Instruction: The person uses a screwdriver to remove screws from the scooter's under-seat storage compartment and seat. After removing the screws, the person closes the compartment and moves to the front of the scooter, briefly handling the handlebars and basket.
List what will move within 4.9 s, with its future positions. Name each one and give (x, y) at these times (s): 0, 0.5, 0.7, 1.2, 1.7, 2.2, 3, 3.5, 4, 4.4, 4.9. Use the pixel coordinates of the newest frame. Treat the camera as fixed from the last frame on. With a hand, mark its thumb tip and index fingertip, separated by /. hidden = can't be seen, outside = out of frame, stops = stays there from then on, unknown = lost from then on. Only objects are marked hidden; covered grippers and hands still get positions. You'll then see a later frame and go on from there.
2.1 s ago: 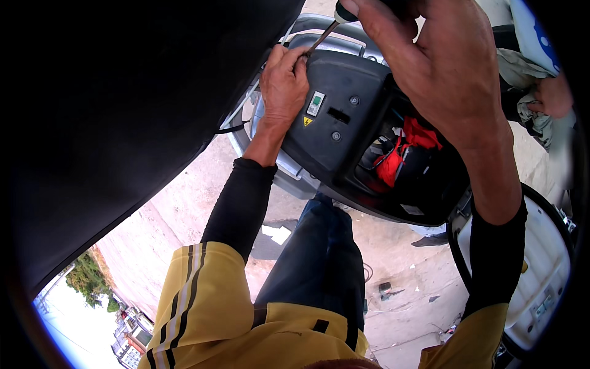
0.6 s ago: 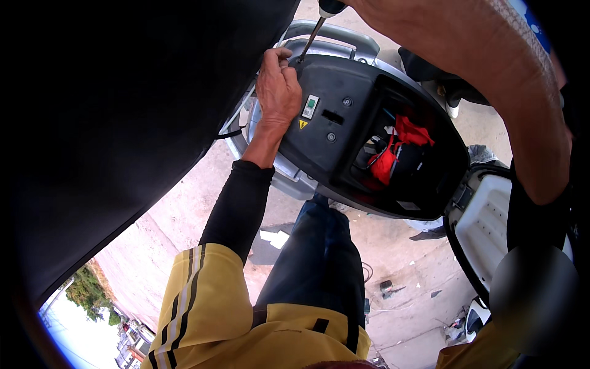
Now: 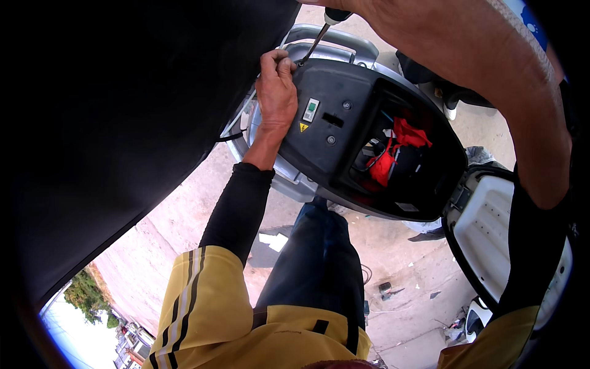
green-handled screwdriver: (326, 26) (318, 22) (304, 24) (322, 20) (294, 27) (283, 34) (293, 43) (329, 32) (340, 50) (300, 77) (306, 66)
left hand: (282, 60)/(281, 59) (286, 59)/(286, 56) (276, 65)/(278, 58) (285, 57)/(288, 50) (279, 64)/(281, 58) (276, 66)/(278, 59) (274, 67)/(277, 59) (273, 90)/(279, 81) (257, 147)/(261, 141) (261, 154)/(262, 151) (266, 159)/(266, 153)
right hand: outside (309, 4)/outside (315, 2)/outside (335, 13)/outside (311, 11)/outside (299, 10)/outside (322, 26)/outside outside (353, 16)/outside (337, 17)/outside (317, 25)/outside

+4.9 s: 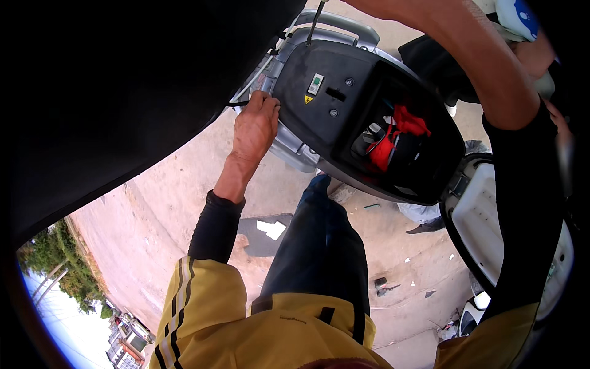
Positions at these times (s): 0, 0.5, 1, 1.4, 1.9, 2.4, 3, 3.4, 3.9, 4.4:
green-handled screwdriver: (321, 6) (272, 108) (267, 138) (269, 141) (261, 146) (248, 150) (210, 179) (190, 196) (189, 207) (164, 219)
left hand: (275, 107)/(276, 102) (264, 116)/(265, 110) (263, 119)/(266, 113) (264, 119)/(266, 114) (264, 119)/(266, 113) (260, 126)/(261, 117) (260, 143)/(242, 128) (255, 151)/(231, 139) (246, 158)/(225, 151) (233, 164)/(217, 160)
right hand: outside (302, 101)/(306, 70) (293, 138)/(288, 111) (291, 140)/(292, 116) (282, 145)/(280, 121) (275, 155)/(272, 131) (229, 181)/(222, 147) (191, 194)/(180, 167) (185, 212)/(185, 181) (157, 226)/(157, 206)

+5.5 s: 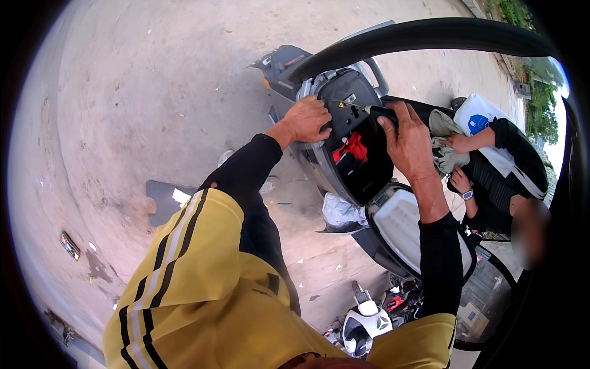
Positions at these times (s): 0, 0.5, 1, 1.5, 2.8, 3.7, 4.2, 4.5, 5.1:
green-handled screwdriver: (365, 109) (368, 105) (368, 101) (379, 95) (337, 246) (309, 273) (299, 286) (299, 294) (317, 317)
left hand: (327, 130)/(319, 124) (320, 136)/(317, 123) (312, 133)/(316, 121) (319, 129)/(323, 118) (327, 153)/(339, 132) (341, 161)/(351, 131) unknown
right hand: (386, 118)/(390, 109) (384, 117)/(393, 109) (386, 111)/(393, 105) (394, 107)/(401, 97) (342, 264)/(337, 257) (303, 291)/(290, 291) (293, 304)/(284, 299) (292, 309)/(284, 305) (308, 330)/(296, 325)

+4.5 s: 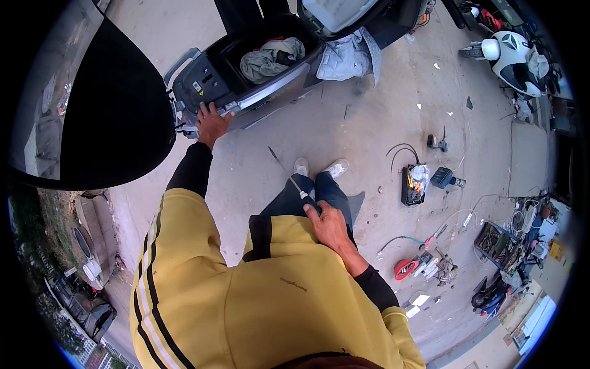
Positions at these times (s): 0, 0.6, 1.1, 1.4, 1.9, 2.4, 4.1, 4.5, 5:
green-handled screwdriver: (301, 192) (344, 182) (403, 174) (438, 164) (442, 200) (419, 215) (426, 130) (434, 114) (447, 122)
black hinged scooter seat: (339, 11) (339, 11) (339, 11) (339, 11) (339, 11) outside (270, 38) (272, 30) (272, 30)
left hand: (232, 112)/(210, 103) (252, 137)/(236, 117) (288, 216)/(289, 215) (322, 205)/(323, 207) (412, 66)/(405, 63) outside (275, 53)/(277, 56) (302, 53)/(301, 56) (416, 95)/(412, 96)
right hand: (307, 208)/(315, 207) (349, 202)/(351, 206) (410, 191)/(406, 194) (445, 181)/(438, 187) (443, 209)/(435, 217) (419, 216)/(411, 227) (432, 145)/(435, 146) (441, 130)/(442, 128) (459, 137)/(455, 136)

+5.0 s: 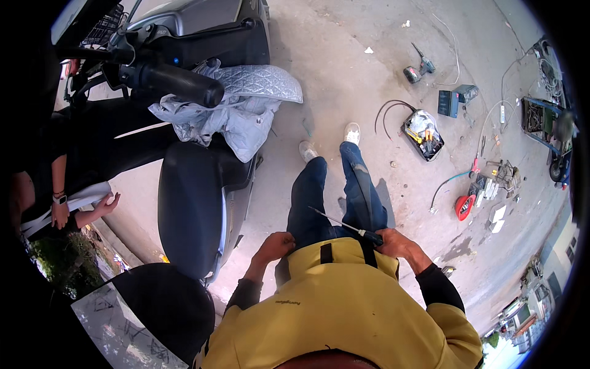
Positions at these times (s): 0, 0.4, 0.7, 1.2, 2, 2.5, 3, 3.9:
green-handled screwdriver: (358, 231) (377, 150) (367, 81) (347, 78) (272, 136) (248, 145) (244, 137) (241, 143)
grey quilted scooter cover: (230, 106) (230, 106) (230, 106) (230, 106) (233, 101) (235, 103) (195, 103) (195, 103)
left hand: (292, 250)/(292, 247) (330, 180)/(330, 182) (330, 87)/(328, 88) (319, 80)/(319, 80) (253, 130)/(250, 129) (250, 154)/(248, 152) (244, 150)/(242, 150) (244, 150)/(242, 150)
right hand: (375, 251)/(373, 246) (382, 166)/(390, 166) (361, 91)/(363, 97) (344, 88)/(346, 88) (283, 136)/(280, 130) (248, 144)/(243, 139) (239, 133)/(235, 122) (237, 139)/(233, 131)

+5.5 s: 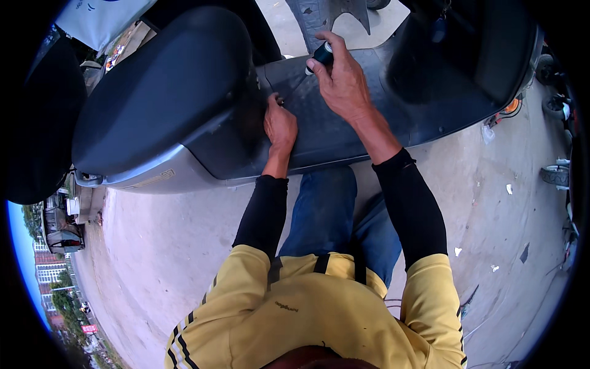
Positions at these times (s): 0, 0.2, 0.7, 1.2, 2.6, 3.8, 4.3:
green-handled screwdriver: (307, 73) (319, 75) (278, 66) (249, 63) (244, 73) (227, 86) (232, 92)
small dark screw: (281, 101) (294, 103) (270, 101) (264, 99) (246, 110) (203, 143) (203, 143)
left hand: (281, 108)/(277, 95) (288, 110)/(285, 97) (273, 106)/(270, 96) (272, 105)/(270, 94) (266, 112)/(260, 99) (266, 189)/(251, 165) (70, 226)/(70, 163)
right hand: (311, 63)/(320, 37) (320, 64)/(328, 39) (277, 53)/(276, 27) (244, 52)/(231, 27) (235, 59)/(237, 44) (214, 68)/(220, 52) (227, 79)/(235, 61)

